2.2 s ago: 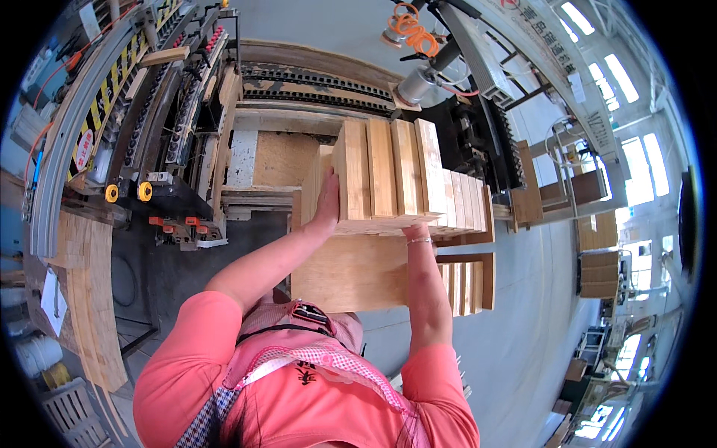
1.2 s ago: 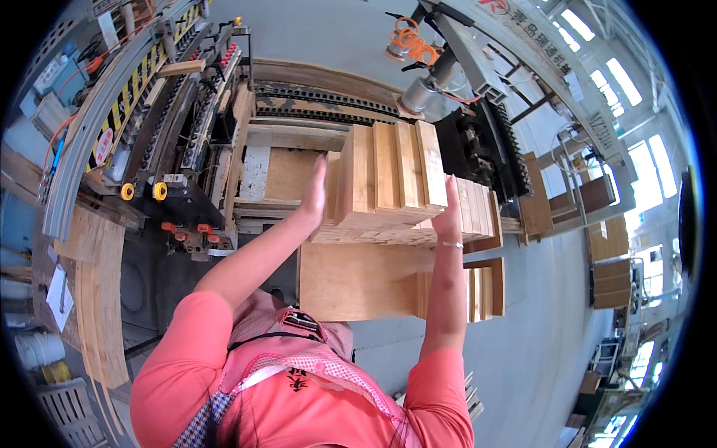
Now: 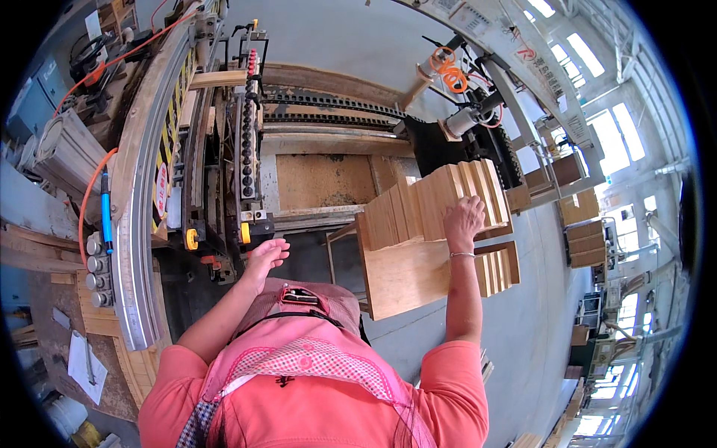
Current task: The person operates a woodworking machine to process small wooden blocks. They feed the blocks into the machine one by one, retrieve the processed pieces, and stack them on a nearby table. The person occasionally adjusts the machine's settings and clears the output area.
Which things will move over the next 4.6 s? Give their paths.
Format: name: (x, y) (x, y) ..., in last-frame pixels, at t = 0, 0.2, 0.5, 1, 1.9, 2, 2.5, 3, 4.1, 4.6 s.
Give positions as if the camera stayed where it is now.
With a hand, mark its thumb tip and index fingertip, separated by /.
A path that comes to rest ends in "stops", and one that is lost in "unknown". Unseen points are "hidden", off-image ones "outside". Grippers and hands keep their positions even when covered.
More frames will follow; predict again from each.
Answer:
small wooden block: (218, 80) (218, 80) (218, 80) (218, 80) (218, 80) (218, 80) (218, 80) (218, 80) (236, 155) (236, 188)
small wooden block: hidden hidden hidden hidden hidden hidden (458, 192) (278, 98) (233, 124) (214, 88)
left hand: (279, 247)/(284, 243) (277, 246)/(282, 242) (277, 247)/(282, 243) (293, 252)/(298, 248) (300, 250)/(304, 246) (298, 250)/(302, 246) (275, 246)/(279, 241) (268, 212)/(275, 207) (242, 147)/(237, 143) (241, 184)/(246, 182)
right hand: (451, 207)/(463, 202) (453, 209)/(463, 205) (456, 240)/(460, 239) (436, 243)/(427, 242) (426, 252)/(422, 251) (437, 249)/(437, 249) (448, 203)/(462, 206) (290, 112)/(294, 99) (258, 128)/(251, 122) (226, 93)/(228, 85)

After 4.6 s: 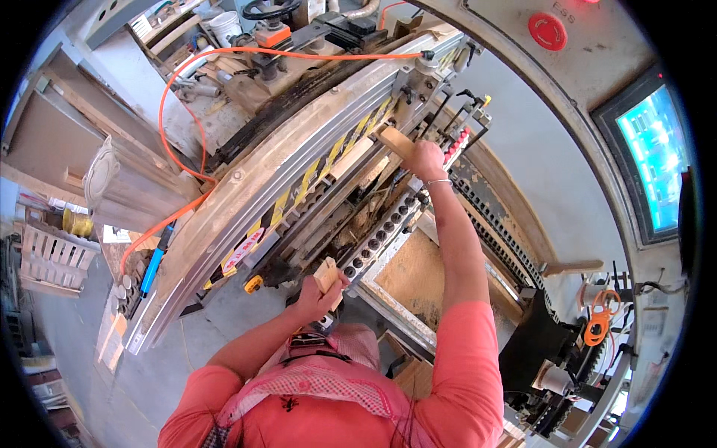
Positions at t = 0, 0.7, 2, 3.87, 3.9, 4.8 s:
right hand: (408, 162)/(416, 154) (402, 157)/(416, 152) (393, 154)/(407, 147) (394, 152)/(408, 145) (394, 152)/(408, 146) (401, 153)/(416, 145)

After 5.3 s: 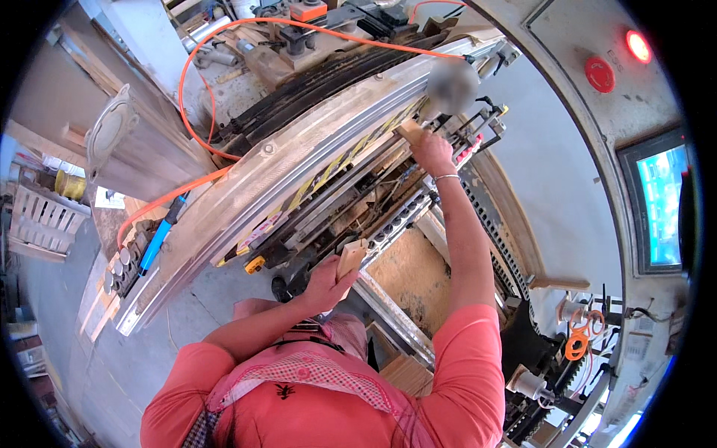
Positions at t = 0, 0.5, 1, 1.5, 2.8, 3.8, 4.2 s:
small wooden block: (350, 265) (349, 266) (346, 267) (346, 268) (346, 268) (319, 274) (191, 315)
small wooden block: (414, 136) (415, 136) (417, 137) (417, 136) (415, 138) (405, 142) (404, 150)
left hand: (357, 276)/(351, 273) (355, 276)/(351, 272) (352, 275)/(354, 273) (352, 275)/(353, 275) (349, 275)/(351, 275) (329, 285)/(328, 269) (196, 305)/(196, 298)

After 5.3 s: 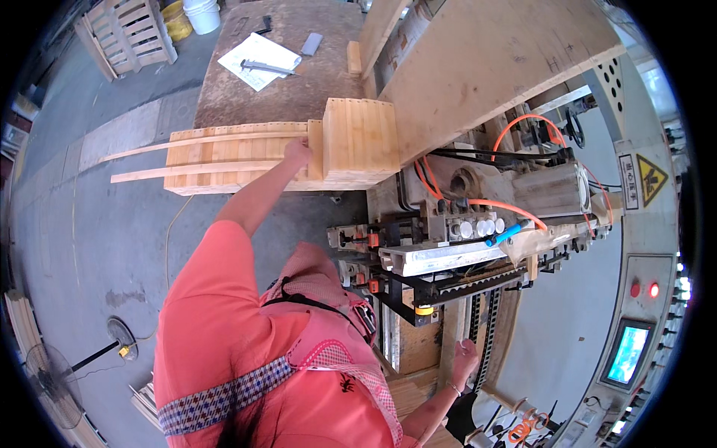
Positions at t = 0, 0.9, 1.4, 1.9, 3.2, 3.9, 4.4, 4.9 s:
small wooden block: (532, 267) (532, 267) (532, 267) (532, 267) (532, 267) (532, 267) (539, 245) (532, 277)
small wooden block: hidden hidden hidden hidden (503, 380) (528, 250) (525, 245) (521, 275)
left hand: (310, 149)/(310, 141) (339, 97)/(328, 103) (336, 96)/(323, 102) (302, 102)/(298, 100) (320, 156)/(329, 151) (288, 174)/(288, 169) (290, 200)/(288, 193) (474, 303)/(478, 282)
right hand: (460, 345)/(467, 341) (446, 353)/(452, 349) (444, 360)/(448, 356) (440, 371)/(446, 369) (492, 388)/(499, 394) (528, 262)/(533, 262) (522, 256)/(528, 256) (513, 295)/(518, 286)

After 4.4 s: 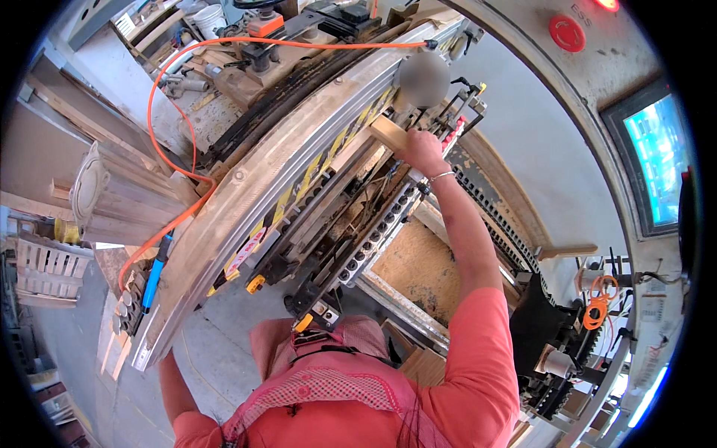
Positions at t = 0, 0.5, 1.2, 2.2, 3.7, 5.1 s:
small wooden block: (388, 131) (384, 192) (323, 277) (327, 285) (336, 284) (336, 281)
small wooden block: (393, 138) (400, 184) (396, 137) (391, 136) stops
left hand: (169, 314)/(167, 309) (351, 276)/(344, 247) (334, 279)/(338, 277) (340, 285)/(344, 282) (345, 291)/(345, 279) (348, 290)/(350, 280)
right hand: (401, 153)/(413, 143) (410, 216)/(411, 197) (407, 158)/(416, 147) (397, 154)/(409, 144) (390, 149)/(403, 143) (391, 145)/(402, 140)

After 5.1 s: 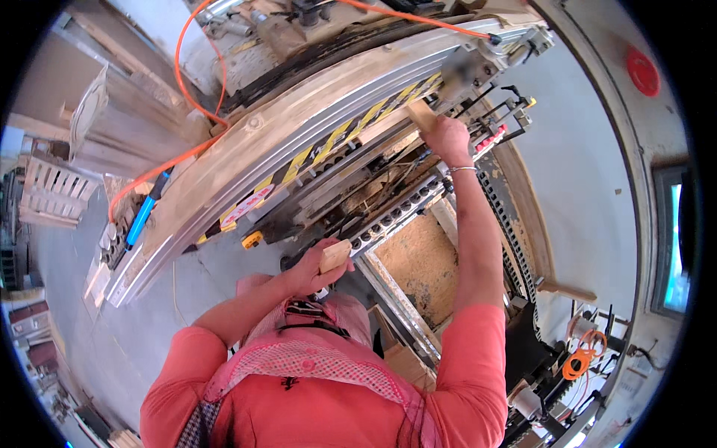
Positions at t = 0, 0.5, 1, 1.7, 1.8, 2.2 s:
small wooden block: (334, 258) (341, 261) (348, 256) (362, 250) stops
small wooden block: (425, 118) (426, 118) (428, 116) (439, 113) stops
left hand: (344, 270)/(349, 259) (348, 269)/(352, 264) (354, 270)/(349, 259) (362, 266)/(358, 257) stops
right hand: (425, 132)/(437, 130) (425, 133)/(439, 126) (425, 130)/(440, 122) (433, 127)/(450, 118) stops

